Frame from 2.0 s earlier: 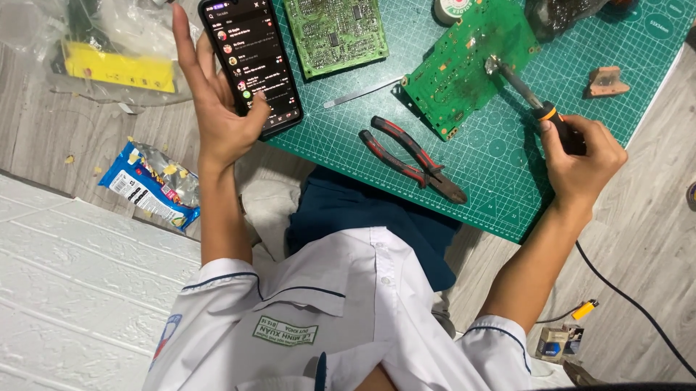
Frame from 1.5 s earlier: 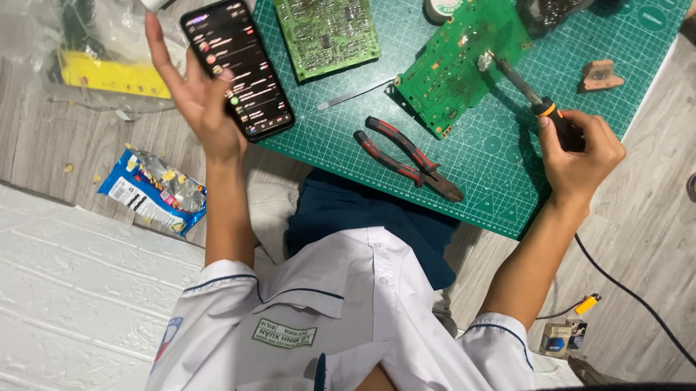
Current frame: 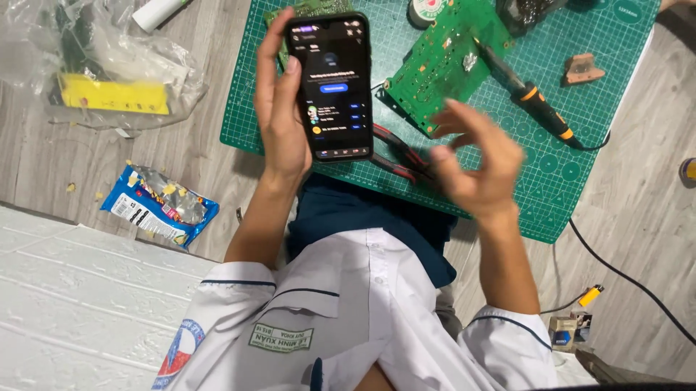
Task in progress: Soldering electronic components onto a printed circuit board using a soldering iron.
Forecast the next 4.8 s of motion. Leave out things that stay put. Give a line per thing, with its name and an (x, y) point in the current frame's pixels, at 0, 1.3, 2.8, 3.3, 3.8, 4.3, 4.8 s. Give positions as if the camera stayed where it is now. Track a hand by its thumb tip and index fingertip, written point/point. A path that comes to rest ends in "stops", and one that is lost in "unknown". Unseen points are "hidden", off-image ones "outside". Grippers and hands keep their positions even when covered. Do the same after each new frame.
black smartphone: (333, 87) (382, 84) (405, 85) stops
left hand: (297, 67)/(289, 15) (353, 73)/(341, 8) (370, 152)/(358, 35) (383, 149)/(357, 37) (385, 150)/(356, 38) (379, 126)/(362, 41) (384, 147)/(366, 40)
right hand: (431, 144)/(450, 101) (386, 152)/(415, 73) (411, 144)/(438, 72) (401, 154)/(438, 74) (420, 132)/(438, 74) (429, 125)/(438, 74) (436, 121)/(438, 72)

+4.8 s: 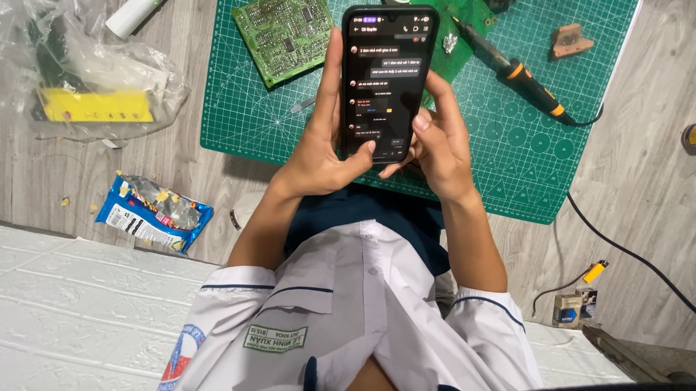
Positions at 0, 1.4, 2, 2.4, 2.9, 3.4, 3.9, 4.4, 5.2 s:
left hand: (368, 148)/(334, 43) (355, 153)/(335, 30) (362, 149)/(334, 33) (364, 141)/(333, 34) (372, 138)/(330, 32) (370, 144)/(330, 32) (378, 137)/(333, 34) (372, 132)/(332, 35) (371, 138)/(347, 40)
right hand: (417, 117)/(415, 66) (399, 143)/(421, 60) (393, 137)/(418, 62) (384, 154)/(416, 64) (385, 149)/(415, 65) (393, 147)/(417, 65) (404, 123)/(418, 65) (411, 112)/(417, 67) (425, 110)/(418, 64)

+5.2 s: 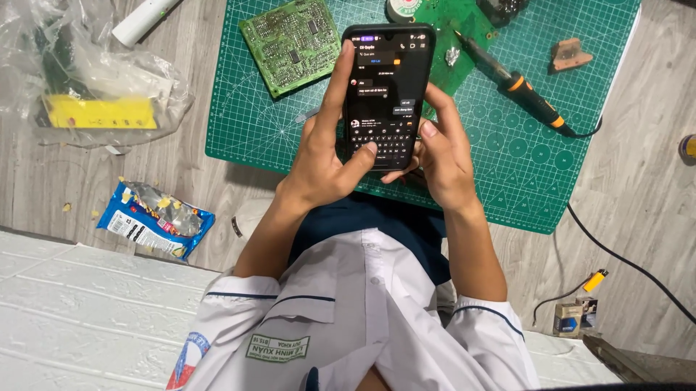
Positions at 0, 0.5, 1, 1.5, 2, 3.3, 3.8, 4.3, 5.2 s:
black smartphone: (385, 97) (387, 97) (381, 99) (323, 128) (87, 160) (217, 154) stops
black and orange soldering iron: (515, 84) (515, 84) (515, 84) (515, 84) (515, 84) (531, 90) (565, 92) (559, 80) (561, 81)
metal tweezers: (302, 120) (302, 120) (302, 120) (302, 120) (302, 120) (327, 112) (330, 110) (369, 96) (441, 71)
left hand: (371, 151)/(347, 59) (363, 128)/(334, 49) (363, 140)/(338, 60) (273, 92)/(321, 54) (5, 180)/(40, 126) (316, 120)/(315, 100) (311, 118)/(309, 109) (427, 98)/(426, 94) (416, 82)/(420, 74)
right hand: (424, 125)/(416, 79) (425, 126)/(418, 77) (422, 128)/(414, 83) (360, 174)/(376, 99) (520, 177)/(524, 139) (531, 101)/(535, 91) (560, 84)/(569, 91) (562, 82)/(565, 89) (576, 85)/(581, 93)

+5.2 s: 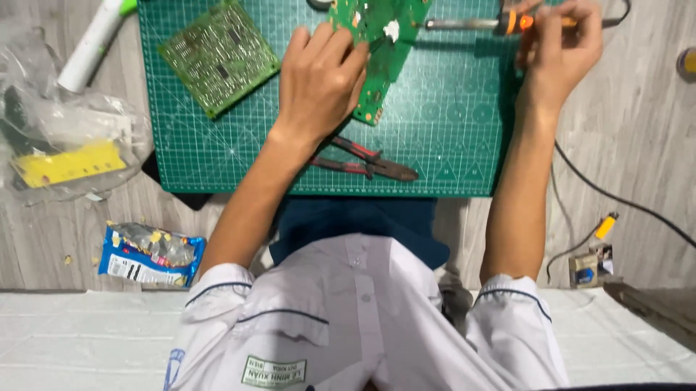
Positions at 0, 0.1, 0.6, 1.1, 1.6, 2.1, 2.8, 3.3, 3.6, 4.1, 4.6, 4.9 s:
black and orange soldering iron: (510, 23) (509, 22) (498, 40) (496, 22) (499, 21) (492, 20) (489, 29) (489, 27) (489, 29) (488, 34) (487, 34) hidden
metal tweezers: (370, 46) (368, 46) (370, 31) (361, 30) (378, 50) stops
left hand: (362, 55)/(362, 46) (358, 48)/(355, 45) (361, 37)/(357, 29) (348, 34)/(346, 29) (378, 47)/(376, 41) (371, 50)/(373, 45) (371, 49)/(370, 45) (369, 49)/(366, 46) (369, 50)/(366, 46) (370, 51)/(368, 45) (369, 51)/(367, 44) (368, 47)/(370, 39)
right hand: (549, 10)/(556, 18) (545, 9)/(552, 16) (539, 28)/(542, 34) (536, 5)/(542, 3) (539, 9)/(545, 14) (528, 12)/(538, 11) (529, 10)/(527, 23) (531, 9)/(533, 20) (530, 11)/(531, 17) (531, 13)/(532, 19) (529, 14)/(526, 25) (534, 18)/(529, 37)

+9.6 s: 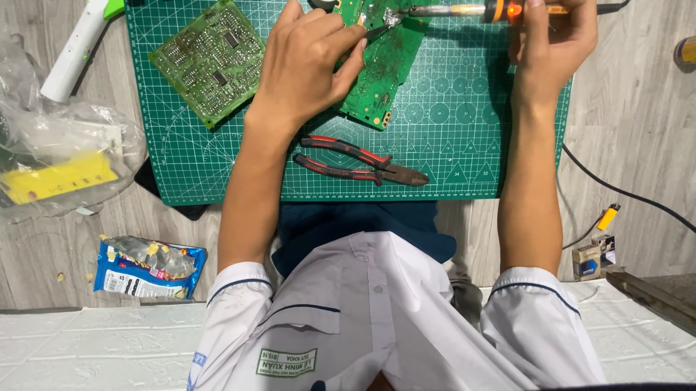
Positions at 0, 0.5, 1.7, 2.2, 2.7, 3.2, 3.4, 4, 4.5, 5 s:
black and orange soldering iron: (497, 10) (494, 11) (589, 15) (592, 17) (620, 28) (618, 28) (618, 28) (624, 30) stops
right hand: outside (530, 2)/outside outside outside (568, 0)/outside (565, 0)/outside (565, 2)/outside (572, 2)/outside (578, 1)/outside outside

